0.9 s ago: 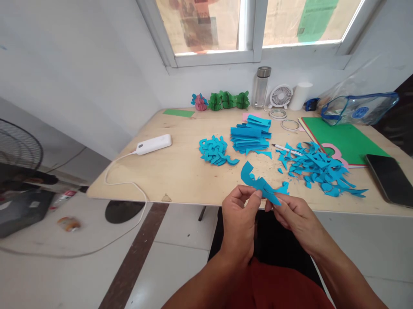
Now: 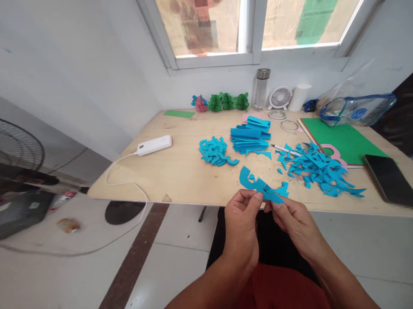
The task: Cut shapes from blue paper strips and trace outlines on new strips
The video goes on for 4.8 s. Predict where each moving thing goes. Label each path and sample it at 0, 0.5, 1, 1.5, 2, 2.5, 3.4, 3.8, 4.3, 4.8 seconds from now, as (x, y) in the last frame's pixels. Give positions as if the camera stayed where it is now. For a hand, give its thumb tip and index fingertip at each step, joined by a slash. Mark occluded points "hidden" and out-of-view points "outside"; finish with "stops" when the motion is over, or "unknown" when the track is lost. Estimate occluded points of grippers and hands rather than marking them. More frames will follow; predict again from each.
curvy blue paper cutout: (257, 186) (258, 186) (262, 188) (259, 190) (254, 189) (239, 179) (230, 170) (215, 152) (219, 161) (219, 161)
small thread snips: (268, 197) (269, 200) (289, 185) (283, 194) (281, 196) (291, 179) (275, 173) (267, 175) (268, 175) (283, 171)
long blue paper offcut: hidden hidden (278, 193) (271, 192) (266, 190) (272, 191) hidden hidden hidden hidden
pointed blue paper scrap: (266, 155) (266, 155) (266, 155) (266, 155) (266, 155) (266, 155) (266, 155) (266, 155) (266, 155) (267, 173)
left hand: (263, 193)/(258, 200) (264, 192)/(260, 199) (268, 194)/(262, 199) (269, 190)/(270, 191) (261, 188)/(262, 188) (247, 179)/(247, 182) (231, 171)/(234, 172) (223, 158)/(227, 159) (248, 155)/(250, 154) (246, 182)/(248, 175)
right hand: (272, 199)/(266, 215) (272, 198)/(267, 214) (282, 189)/(274, 190) (268, 197)/(269, 204) (268, 200)/(271, 207) (282, 177)/(280, 174) (269, 170)/(266, 170) (260, 174)/(257, 174) (262, 172)/(258, 174) (275, 169)/(270, 170)

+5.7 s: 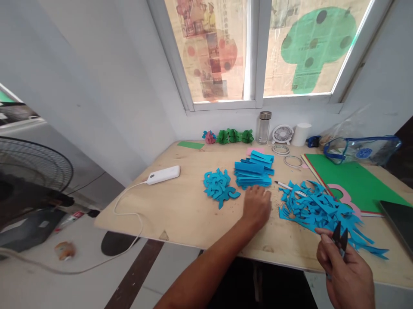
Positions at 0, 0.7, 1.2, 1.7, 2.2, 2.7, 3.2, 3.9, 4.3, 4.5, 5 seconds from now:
small thread snips: (340, 242) (301, 222) (290, 225) (289, 224) (288, 225) (285, 228) (291, 224) (300, 202) (301, 208) stops
bunch of folded blue strips: (250, 168) (250, 169) (254, 168) (259, 196) (256, 197) (256, 197) (258, 198) stops
pile of blue cutout shapes: (217, 185) (217, 185) (217, 185) (217, 185) (214, 180) (187, 178) (192, 176) stops
white pen: (291, 189) (291, 189) (291, 189) (291, 189) (291, 189) (291, 189) (291, 189) (291, 189) (281, 185) (282, 184) (297, 172)
left hand: (269, 201)/(270, 199) (236, 178)/(239, 177) (245, 169)/(245, 173) (251, 194)/(249, 199) (224, 193)/(228, 188) (201, 186)/(209, 179) (243, 203)/(244, 188) (241, 202)/(245, 195) stops
right hand: (321, 234)/(317, 230) (290, 219)/(285, 218) (281, 222)/(275, 220) (281, 223)/(277, 223) (281, 225)/(278, 222) (278, 223)/(274, 222) (283, 218)/(281, 211) (295, 197)/(295, 194) (282, 184)/(284, 181) (280, 182)/(282, 179) (300, 158)/(304, 159)

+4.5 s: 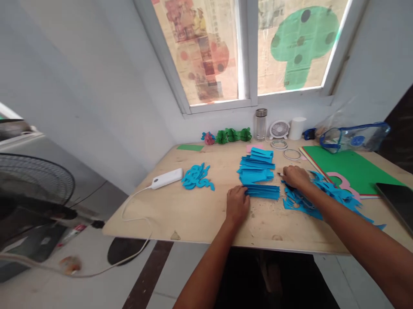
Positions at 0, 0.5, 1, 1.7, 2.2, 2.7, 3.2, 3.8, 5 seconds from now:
bunch of folded blue strips: (262, 192) (261, 192) (259, 191) (259, 191) (258, 192) (258, 193) (254, 202) (255, 195) (255, 183)
white pen: (282, 176) (295, 163) (292, 187) (280, 185) (278, 209) (285, 208) (269, 195) (270, 187) (264, 181)
folded blue paper strip: hidden hidden hidden hidden hidden hidden (249, 208) (231, 217) hidden
left hand: (246, 197)/(248, 190) (246, 197)/(249, 190) (246, 197)/(249, 190) (244, 196)/(247, 192) (249, 188)/(252, 185) (248, 200)/(248, 200) (247, 205)/(248, 206) (227, 216)/(230, 213) (251, 185)/(256, 185)
right hand: (280, 174)/(282, 171) (297, 149)/(301, 149) (280, 176)/(277, 170) (270, 179)/(267, 177) (266, 200)/(262, 196) (274, 197)/(270, 190) (264, 188)/(262, 184) (265, 180)/(266, 174) (258, 175)/(255, 173)

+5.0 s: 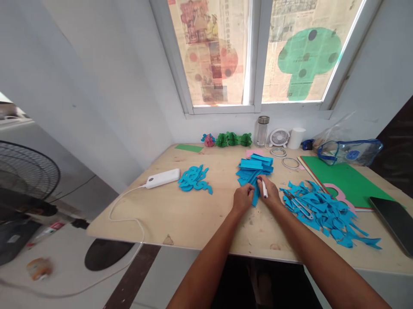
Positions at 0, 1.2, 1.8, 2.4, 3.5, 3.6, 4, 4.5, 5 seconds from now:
curvy blue paper cutout: hidden (207, 187) (208, 188) (210, 188) (243, 205) (247, 207) (252, 209) (251, 208) (255, 201)
bunch of folded blue strips: (255, 189) (253, 178) stops
white pen: (264, 188) (258, 234) (258, 234) (258, 234) (267, 235) (266, 237) (274, 231) (286, 215) (271, 209)
folded blue paper strip: hidden (248, 211) (248, 212) (249, 213) (251, 217) stops
left hand: (251, 191)/(256, 191) (208, 193)/(209, 193) (207, 192)/(207, 189) (209, 192)/(209, 189) (241, 210)/(238, 204) (244, 211)/(241, 205) (250, 209)/(246, 201) (245, 211)/(245, 209) (249, 218)/(247, 225)
right hand: (258, 181)/(255, 179) (252, 221)/(245, 214) (251, 221)/(245, 214) (252, 222)/(246, 217) (256, 216)/(251, 207) (254, 218)/(250, 208) (253, 219)/(251, 209) (258, 207)/(257, 208) (255, 202)/(254, 200)

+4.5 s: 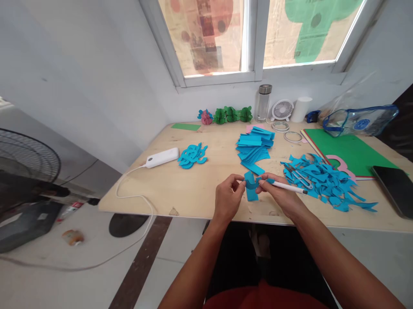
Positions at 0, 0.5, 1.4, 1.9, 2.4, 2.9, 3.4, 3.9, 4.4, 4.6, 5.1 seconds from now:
white pen: (286, 186) (271, 181) (261, 195) (264, 201) (265, 206) (263, 206) (261, 204) stops
folded blue paper strip: (252, 191) (252, 191) (247, 184) (247, 183) (248, 184) (247, 184) (247, 184) stops
left hand: (245, 184)/(245, 182) (248, 190)/(246, 196) (243, 193)/(246, 184) (247, 196)/(250, 185) (246, 195)/(250, 187) (244, 195)/(248, 184) stops
right hand: (258, 180)/(257, 181) (255, 175)/(254, 174) (252, 187)/(250, 183) (255, 191)/(253, 182) (258, 198)/(253, 186) (255, 198)/(250, 188) stops

